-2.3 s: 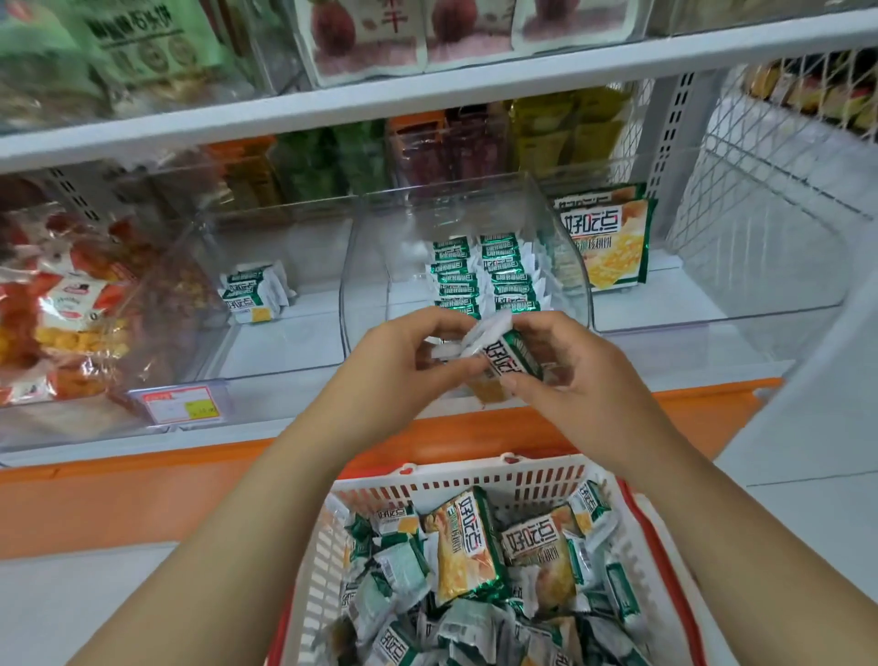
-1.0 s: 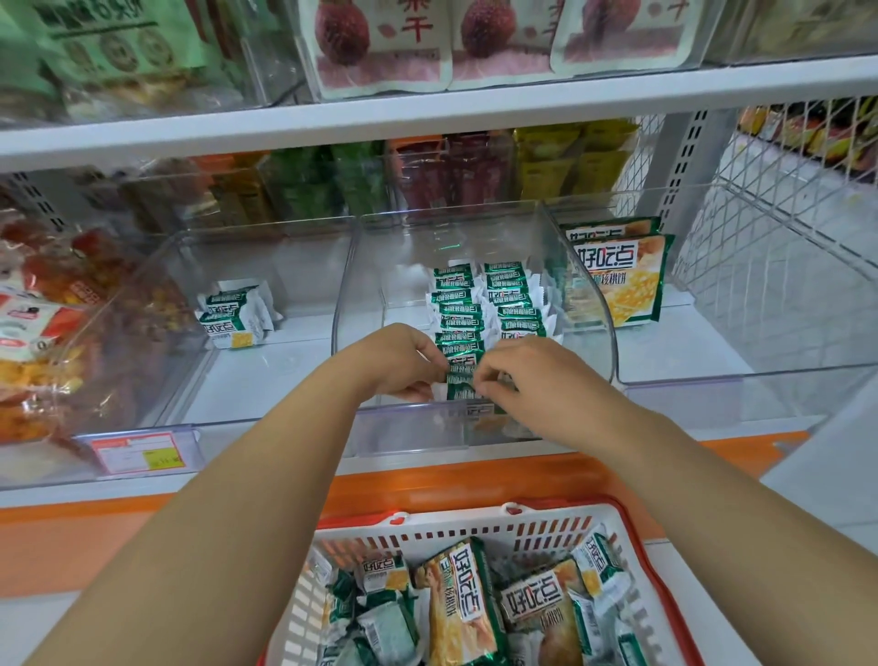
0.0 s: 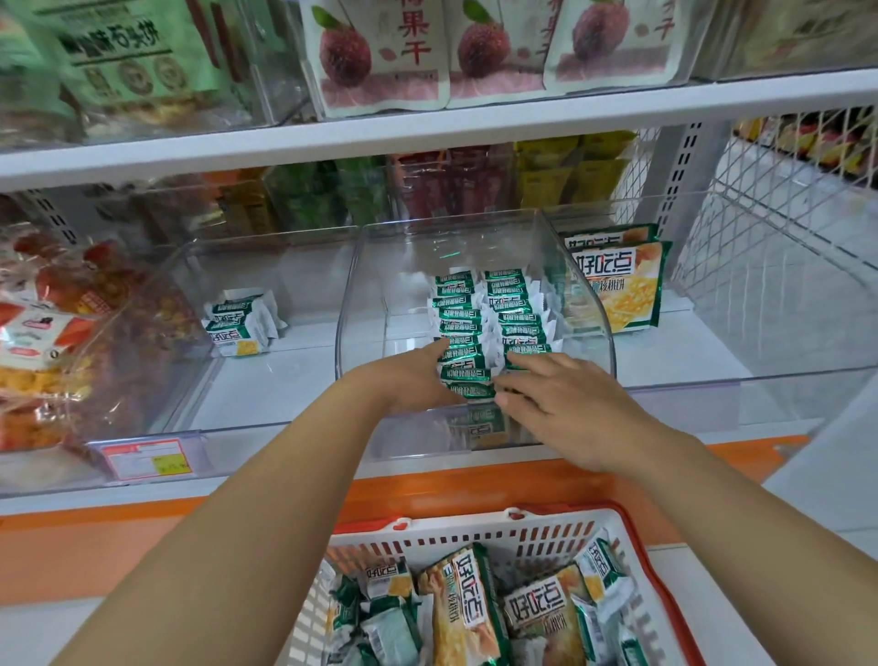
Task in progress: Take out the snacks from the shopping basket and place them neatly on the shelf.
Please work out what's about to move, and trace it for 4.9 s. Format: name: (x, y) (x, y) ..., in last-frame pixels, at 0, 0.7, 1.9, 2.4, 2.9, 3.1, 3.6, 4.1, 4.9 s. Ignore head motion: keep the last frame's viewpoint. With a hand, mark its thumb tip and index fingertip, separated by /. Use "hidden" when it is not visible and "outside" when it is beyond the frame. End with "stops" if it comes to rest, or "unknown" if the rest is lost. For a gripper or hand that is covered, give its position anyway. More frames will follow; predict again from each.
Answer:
small green-white snack packet: (471, 390) (486, 417) stops
large green-yellow biscuit pack: (465, 608) (465, 608) (484, 581) (637, 466) (693, 303) (642, 308) (620, 307) (639, 303) (639, 303)
small green-white snack packet: (602, 568) (602, 568) (602, 568) (602, 568) (602, 568) (602, 568) (602, 568) (602, 568) (582, 557)
left hand: (474, 398)/(471, 359) (485, 393)/(500, 370) (444, 588)/(449, 545) (622, 478)/(639, 418) (646, 367)/(639, 296) (618, 380)/(634, 311) (613, 382)/(642, 319) (522, 506)/(534, 479) (439, 648)/(432, 610)
right hand: (491, 390)/(483, 371) (537, 442)/(524, 435) (483, 573)/(480, 538) (684, 472)/(622, 394) (743, 315)/(711, 258) (672, 307)/(647, 257) (626, 299)/(635, 274) (613, 427)/(596, 407) (570, 575)/(578, 527)

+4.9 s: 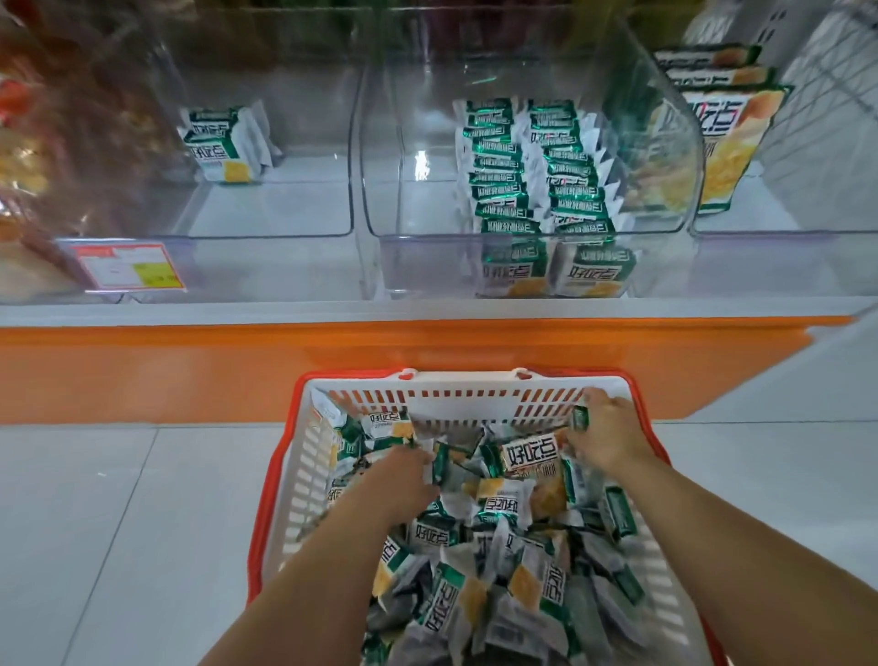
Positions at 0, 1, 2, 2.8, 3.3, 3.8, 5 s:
small green-white snack packet: (580, 419) (472, 240) (425, 118) (426, 139) stops
small green-white snack packet: (502, 503) (502, 503) (502, 503) (502, 503) (502, 503) (504, 482) (507, 377)
left hand: (439, 479)/(432, 450) (460, 212)/(479, 182) (376, 74)/(382, 37) (345, 223)/(376, 213) (386, 490)/(399, 456) (395, 492)/(405, 458) (432, 384)/(437, 353)
right hand: (568, 432)/(582, 393) (478, 253)/(480, 198) (429, 105)/(427, 92) (460, 234)/(444, 230) (505, 482)/(496, 479) (512, 475)/(497, 453) (519, 385)/(561, 300)

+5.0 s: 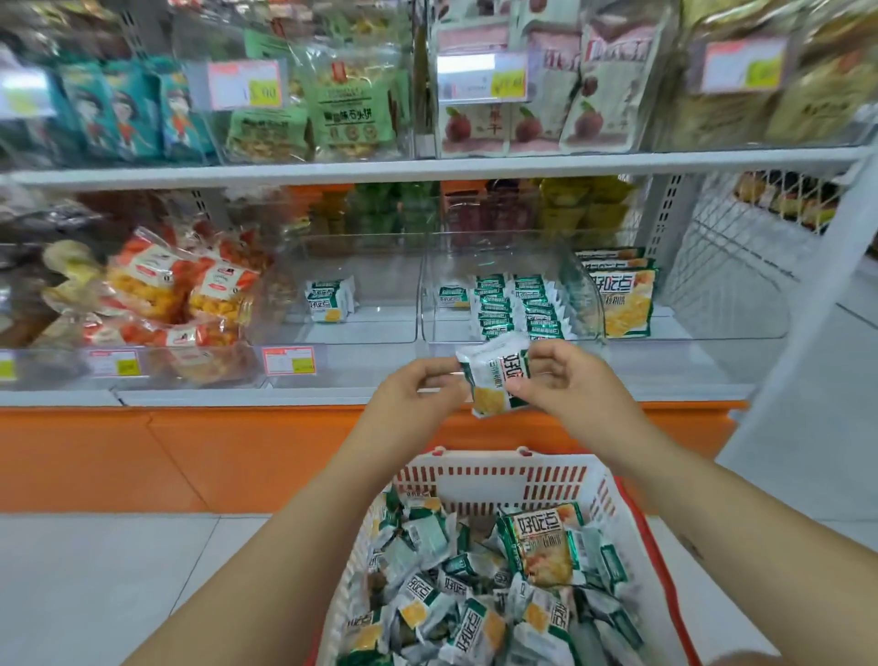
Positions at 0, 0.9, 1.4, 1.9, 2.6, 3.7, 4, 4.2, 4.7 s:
small green-white snack packet: (495, 373) (452, 294) stops
small green-white snack packet: hidden hidden hidden hidden hidden (483, 476) (482, 435) (478, 381) (458, 283)
left hand: (467, 375)/(468, 365) (431, 289)/(434, 271) (430, 287)/(433, 268) (430, 285)/(433, 268) (429, 432)/(447, 424) (467, 471)/(463, 465) (477, 438)/(475, 405) (471, 387)/(463, 341) (402, 309)/(396, 291)
right hand: (500, 377)/(515, 346) (449, 292)/(446, 279) (448, 288)/(445, 274) (458, 290)/(452, 280) (466, 432)/(458, 431) (488, 466)/(515, 476) (499, 433)/(500, 430) (474, 390)/(474, 352) (459, 288)/(466, 274)

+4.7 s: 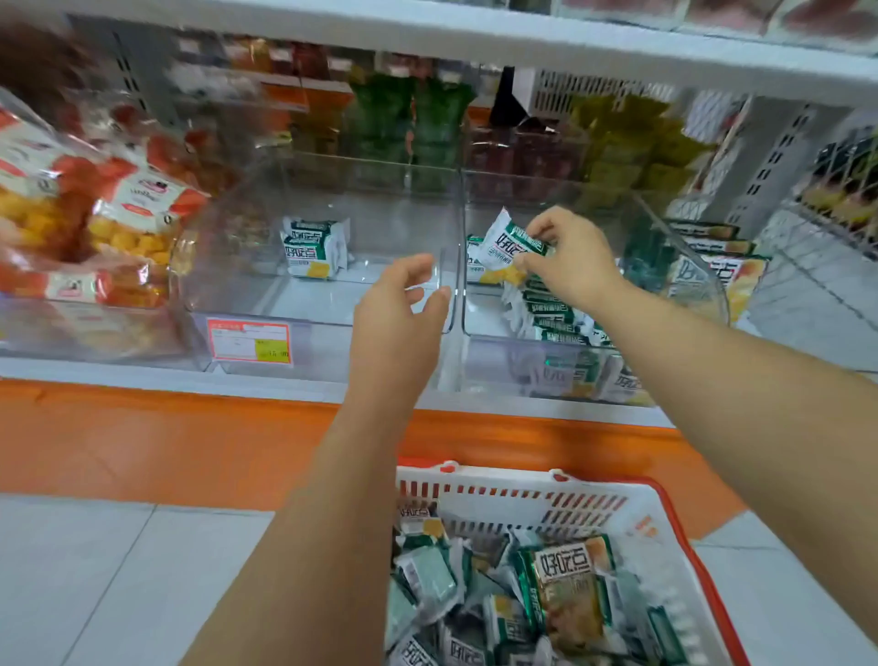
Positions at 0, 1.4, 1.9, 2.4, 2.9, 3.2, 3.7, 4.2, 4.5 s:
small green-white snack packet: (510, 249) (484, 276) (484, 276) (484, 276) (484, 276) hidden hidden hidden hidden
small green-white snack packet: outside outside outside (536, 561) (530, 245) (486, 270) (486, 278) (501, 298) (501, 298)
left hand: (440, 282)/(429, 252) (470, 547)/(476, 521) outside/(463, 632) (505, 424)/(498, 387) (466, 333)/(458, 292) (458, 324)/(461, 293) (455, 326)/(456, 295) (536, 451)/(542, 438) (565, 500)/(561, 458)
right hand: (511, 256)/(524, 237) (536, 574)/(529, 547) outside/(561, 613) (536, 581)/(533, 500) (527, 257)/(536, 218) (490, 276)/(488, 246) (492, 276)/(485, 245) (579, 509)/(565, 502) (578, 657)/(576, 633)

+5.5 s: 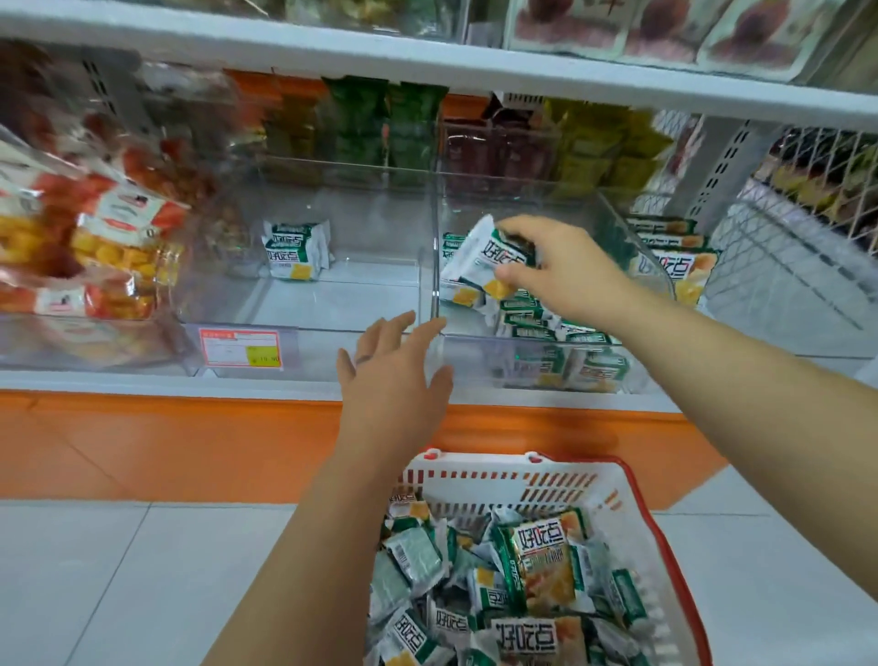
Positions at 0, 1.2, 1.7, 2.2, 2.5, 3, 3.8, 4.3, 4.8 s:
small green-white snack packet: (487, 264) (464, 298) (464, 298) (464, 298) (464, 298) (464, 298) (464, 298) hidden hidden
small green-white snack packet: (587, 567) (587, 567) (587, 567) (592, 567) (596, 563) (580, 485) (521, 276) (460, 294) (462, 306)
left hand: (445, 359)/(440, 305) (437, 345)/(448, 308) (497, 509)/(503, 488) (477, 602)/(474, 566) (484, 591)/(481, 566) (532, 523)/(558, 476) (442, 335)/(443, 297) (420, 356)/(424, 314) (421, 352)/(427, 313)
right hand: (495, 262)/(490, 224) (499, 281)/(491, 271) (609, 556)/(598, 535) (627, 604)/(611, 603) (619, 542)/(576, 553) (612, 502)/(584, 495) (533, 286)/(557, 269) (467, 289)/(467, 274) (462, 302)/(461, 285)

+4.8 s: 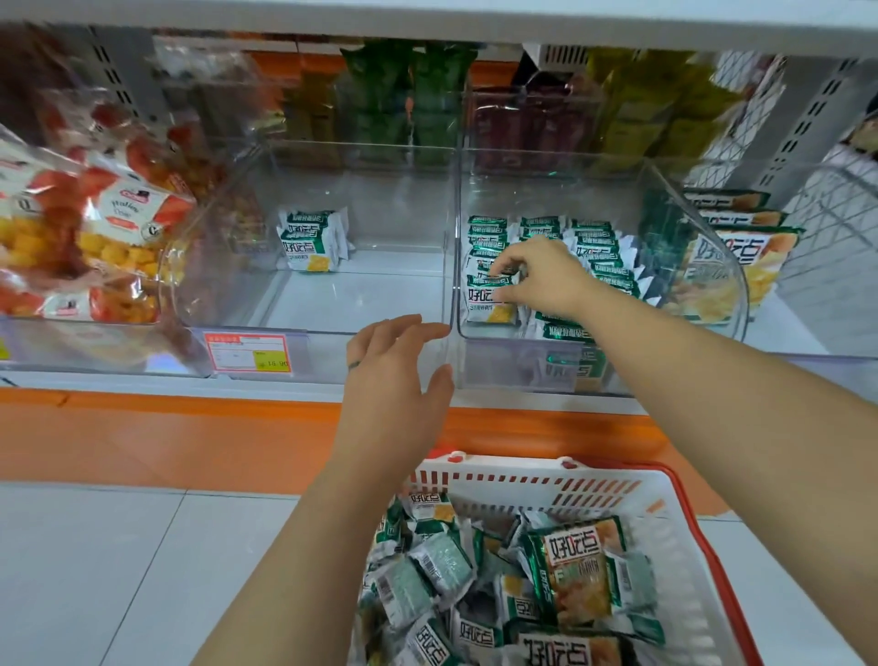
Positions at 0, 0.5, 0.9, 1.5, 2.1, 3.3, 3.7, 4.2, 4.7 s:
small green-white snack packet: outside outside outside (543, 580) (549, 353) (492, 303) (491, 318) stops
left hand: (440, 358)/(446, 313) (502, 491)/(506, 469) outside (534, 582)/(518, 564) (526, 352)/(532, 311) (457, 344)/(454, 278) (459, 345)/(453, 276) (470, 423)/(491, 406) (468, 664)/(469, 630)
right hand: (488, 295)/(487, 276) (564, 501)/(559, 494) outside/(501, 651) (530, 606)/(548, 563) (552, 355)/(578, 328) (504, 300)/(500, 281) (495, 320)/(495, 302) (593, 401)/(581, 393) outside

